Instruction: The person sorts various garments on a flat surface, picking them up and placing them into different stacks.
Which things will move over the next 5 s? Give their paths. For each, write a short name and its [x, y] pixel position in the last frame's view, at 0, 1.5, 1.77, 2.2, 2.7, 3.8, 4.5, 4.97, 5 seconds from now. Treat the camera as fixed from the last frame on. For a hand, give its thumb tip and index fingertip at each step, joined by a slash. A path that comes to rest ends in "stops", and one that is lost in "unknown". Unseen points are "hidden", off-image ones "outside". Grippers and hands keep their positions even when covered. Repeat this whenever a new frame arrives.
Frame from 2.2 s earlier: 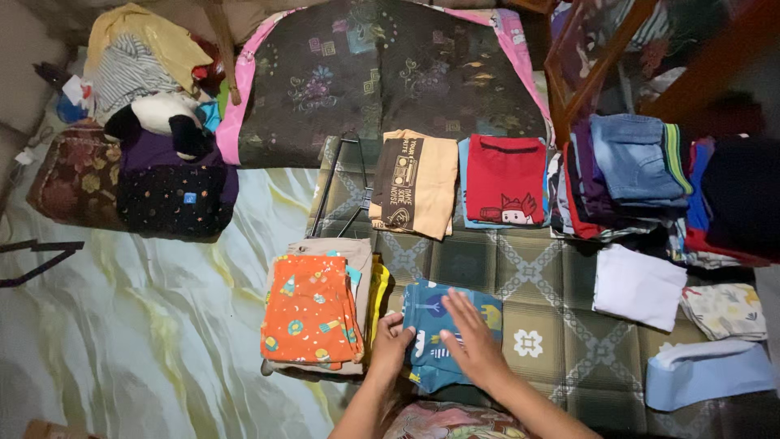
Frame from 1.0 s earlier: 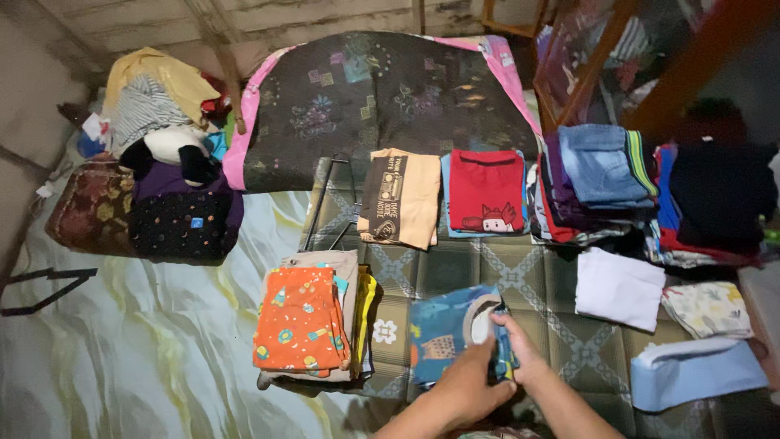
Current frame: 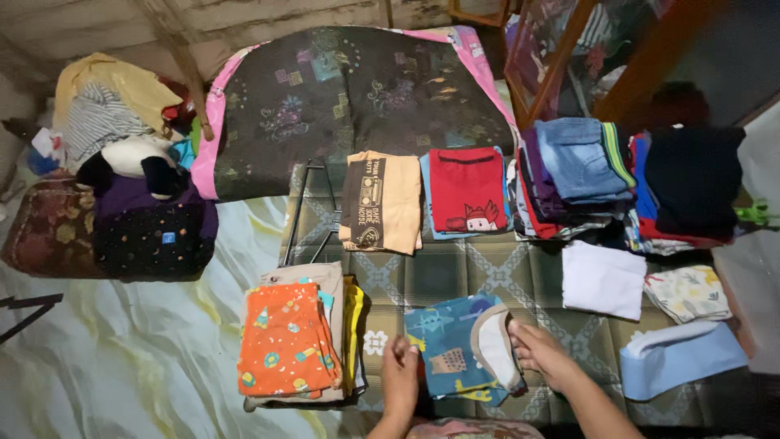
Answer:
blue animal-print shirt: [463, 348] [388, 178] [386, 180] [382, 194] stops
orange patterned pants: [284, 340] [284, 340] [284, 340] [284, 340] [285, 326] [308, 311] [481, 261] [473, 272] [473, 272]
orange shirt with teal trim: [325, 320] [325, 320] [325, 320] [325, 320] [325, 320] [325, 320] [283, 326] [330, 310] [328, 310]
left hand: [414, 350]/[400, 337] [388, 219]/[388, 222] [408, 270]/[399, 262] [276, 342]/[264, 330] [318, 369]/[312, 357] [280, 339]/[286, 338] [251, 349]/[244, 348] [330, 365]/[324, 356] [335, 364]/[330, 357]
right hand: [513, 324]/[502, 333] [364, 189]/[366, 158] [367, 190]/[371, 161] [389, 249]/[394, 212] [298, 306]/[293, 283] [320, 301]/[323, 309] [452, 270]/[467, 254] [382, 322]/[360, 285] [373, 333]/[339, 301]

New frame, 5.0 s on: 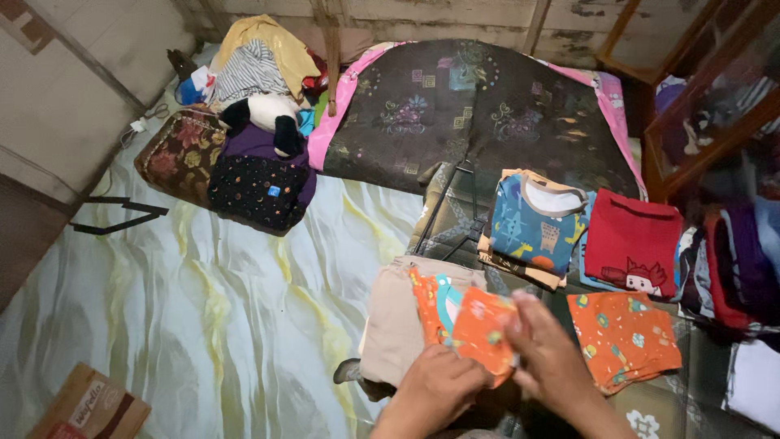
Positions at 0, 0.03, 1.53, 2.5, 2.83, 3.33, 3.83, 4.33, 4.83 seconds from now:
orange shirt with teal trim: [467, 329] [468, 330] [588, 428] [588, 433] [581, 430] [584, 434] [595, 434] [612, 389] [605, 417]
left hand: [476, 393]/[478, 383] [482, 394]/[485, 386] [505, 426]/[515, 421] [514, 345]/[500, 348] outside [520, 348]/[501, 334] [548, 293]/[544, 284] [577, 215]/[576, 205] outside
right hand: [518, 362]/[511, 315] [510, 371]/[491, 326] outside outside outside outside outside [754, 363]/[747, 360] outside/[720, 427]

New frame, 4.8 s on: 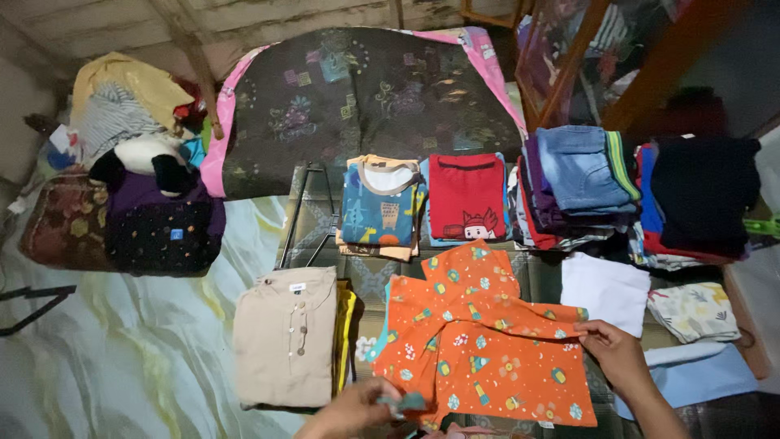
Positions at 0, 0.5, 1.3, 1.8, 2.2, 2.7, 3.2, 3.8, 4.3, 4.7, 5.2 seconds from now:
orange shirt with teal trim: [481, 354] [476, 357] [470, 341] [473, 346] [468, 347] [477, 345] [465, 348] [466, 347] [473, 347] [468, 346] [471, 376]
left hand: [394, 412]/[397, 404] [380, 282]/[370, 267] [392, 296]/[385, 282] [403, 324]/[382, 294] [388, 416]/[377, 403] [409, 380]/[411, 384] [398, 291]/[395, 290] [376, 387]/[361, 379] [399, 427]/[392, 423] [398, 421]/[397, 425] [370, 428]/[372, 427]
right hand: [583, 338]/[575, 329] [582, 309]/[576, 301] [540, 289]/[547, 277] [536, 320]/[553, 287] [533, 407]/[525, 382] [416, 425]/[400, 374] [504, 304]/[502, 295] [556, 405]/[550, 382] [568, 413]/[555, 388] [567, 414]/[556, 390] [558, 436]/[563, 435]

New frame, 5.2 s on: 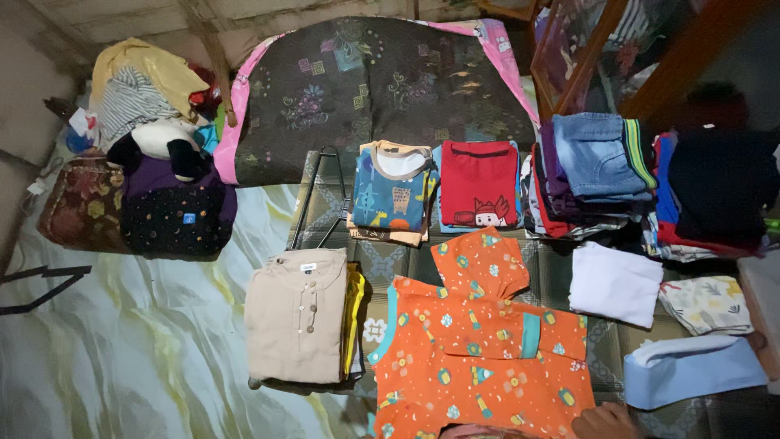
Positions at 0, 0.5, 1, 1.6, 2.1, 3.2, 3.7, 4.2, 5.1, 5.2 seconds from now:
orange shirt with teal trim: [483, 361] [498, 334] [494, 329] [492, 337] [488, 329] [471, 328] [463, 329] [477, 332] stops
left hand: [380, 406]/[382, 405] [395, 300]/[403, 302] [395, 334]/[396, 337] [382, 359]/[376, 364] [394, 361]/[380, 357] [380, 340]/[388, 343] [383, 336]/[387, 327] [395, 342]/[394, 338] stops
right hand: [568, 423]/[574, 423] [582, 366]/[585, 350] [584, 375]/[589, 360] [586, 382]/[596, 367] [499, 359]/[511, 343] [408, 363]/[400, 344] [485, 361]/[466, 362] [529, 360]/[522, 354] [497, 356]/[507, 357] [502, 345]/[509, 344]

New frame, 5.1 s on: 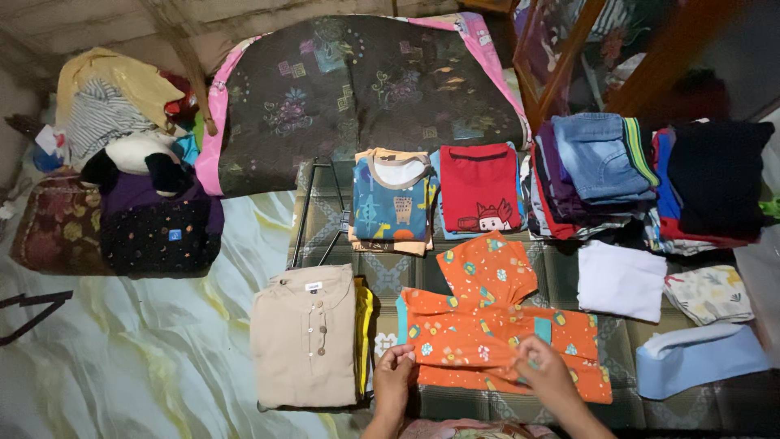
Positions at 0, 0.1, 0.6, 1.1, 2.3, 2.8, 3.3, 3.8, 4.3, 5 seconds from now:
orange patterned pants: [487, 270] [487, 270] [487, 270] [487, 270] [457, 296] [434, 334] [442, 340] hidden hidden hidden
orange shirt with teal trim: [498, 345] [497, 345] [498, 348] [498, 347] [487, 356] [487, 356] [512, 365] [537, 367] [585, 358] [587, 361]
left hand: [411, 354]/[411, 349] [410, 355]/[410, 349] [413, 354]/[413, 343] [410, 357]/[409, 349] [380, 354]/[391, 345] [383, 349]/[387, 341] [423, 368]/[398, 354] [492, 360]/[483, 332] [497, 360]/[498, 353] [523, 356]/[515, 358]
right hand: [512, 362]/[522, 362] [516, 350]/[523, 348] [526, 357]/[536, 329] [459, 360]/[449, 324] [485, 299]/[490, 275] [470, 334]/[467, 320] [468, 366]/[483, 334] [467, 369]/[486, 330] [566, 365]/[555, 348] [584, 379]/[581, 362]

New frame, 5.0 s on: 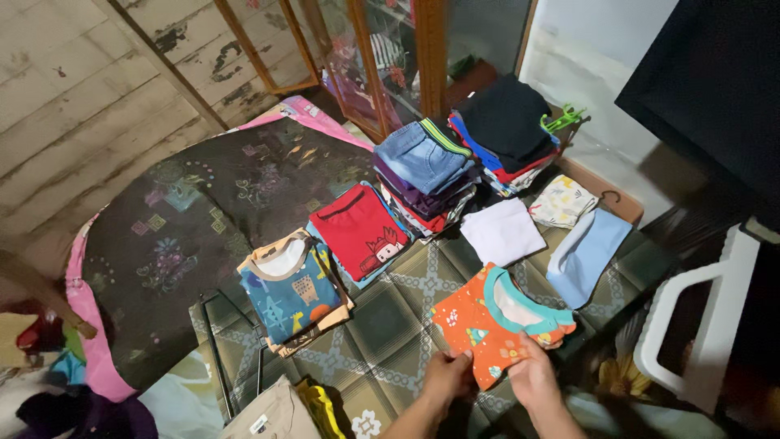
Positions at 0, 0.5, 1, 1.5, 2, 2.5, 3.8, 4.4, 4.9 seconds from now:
orange shirt with teal trim: [498, 324] [498, 325] [452, 362] [298, 304] [257, 275] [247, 275] [171, 353] stops
beige buttoned shirt: [271, 417] [271, 417] [271, 417] [271, 417] [271, 417] [271, 417] [276, 391] [280, 345] outside
left hand: [471, 351]/[468, 357] [472, 344]/[472, 340] [441, 393]/[434, 368] [310, 342]/[306, 333] [278, 302]/[281, 302] outside outside outside outside
right hand: [524, 336]/[515, 323] [483, 368]/[470, 367] [494, 352]/[478, 343] [352, 267]/[341, 275] [288, 249]/[299, 237] [263, 301]/[255, 277] [282, 376]/[277, 397] [292, 321]/[284, 331] outside

